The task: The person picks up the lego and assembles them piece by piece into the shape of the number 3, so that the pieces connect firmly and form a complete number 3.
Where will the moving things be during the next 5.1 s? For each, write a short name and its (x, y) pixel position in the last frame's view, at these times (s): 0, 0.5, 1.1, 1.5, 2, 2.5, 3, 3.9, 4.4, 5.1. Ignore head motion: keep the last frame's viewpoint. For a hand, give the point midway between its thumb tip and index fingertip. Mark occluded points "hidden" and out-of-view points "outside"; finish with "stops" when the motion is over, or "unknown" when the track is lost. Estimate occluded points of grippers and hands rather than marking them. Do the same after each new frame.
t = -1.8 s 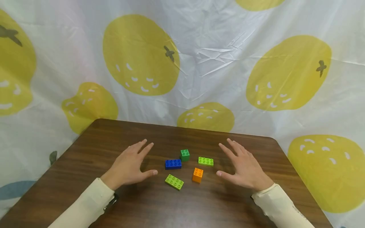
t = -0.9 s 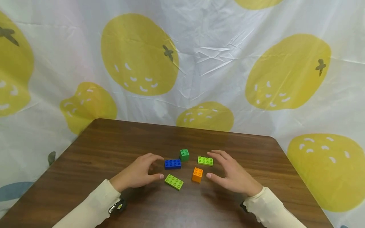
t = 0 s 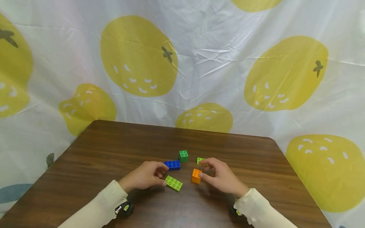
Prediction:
orange square lego brick: (196, 176) (196, 176) (197, 176) (196, 176) (194, 175) (189, 175) (185, 178) (182, 182) stops
left hand: (170, 173) (171, 176) (172, 178) stops
right hand: (200, 166) (198, 170) (199, 172) (199, 171) (197, 170) (192, 170) (188, 173) (185, 177) stops

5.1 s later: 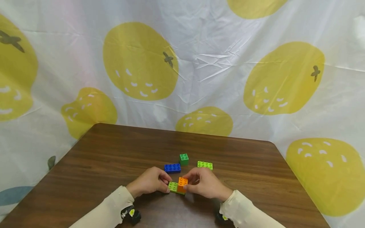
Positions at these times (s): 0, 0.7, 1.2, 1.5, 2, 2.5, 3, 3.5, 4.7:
right hand: (186, 181) (184, 180) (185, 181) (184, 181) (184, 173) (181, 166) (178, 164) stops

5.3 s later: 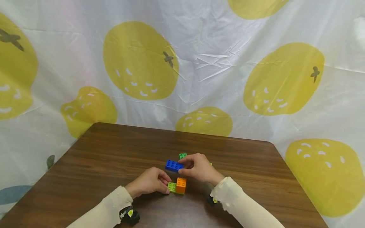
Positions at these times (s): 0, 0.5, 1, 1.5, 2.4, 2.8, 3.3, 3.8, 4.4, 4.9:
blue rectangular lego brick: (174, 167) (176, 169) (178, 172) (176, 177) stops
left hand: (173, 184) (172, 184) (172, 183) (171, 184) (172, 184) (171, 184) (172, 184) (173, 179) (174, 175) (174, 174)
right hand: (181, 165) (183, 167) (185, 171) (183, 175) stops

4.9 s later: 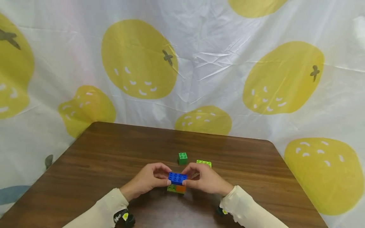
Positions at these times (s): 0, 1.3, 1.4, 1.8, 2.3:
right hand: (185, 175) (192, 154) (192, 153) (190, 152) (189, 152)

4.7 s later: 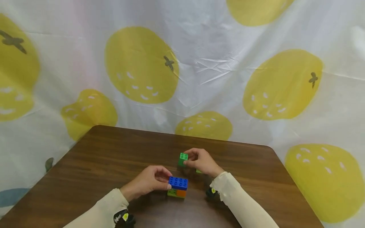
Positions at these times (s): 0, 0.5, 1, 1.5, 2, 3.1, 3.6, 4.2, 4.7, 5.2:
green square lego brick: (183, 160) (186, 159) (186, 160) (186, 165) (185, 170) (183, 178) stops
right hand: (185, 156) (188, 155) (188, 156) (188, 160) (188, 166) (186, 174) (185, 175) (186, 177) (185, 178) (186, 174)

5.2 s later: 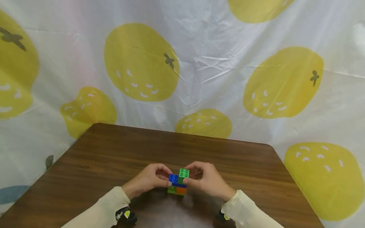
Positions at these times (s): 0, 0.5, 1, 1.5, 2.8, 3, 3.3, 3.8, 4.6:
right hand: (186, 172) (192, 165) (199, 159) (206, 155) (206, 163) (206, 165) (206, 166) (205, 164) (205, 160)

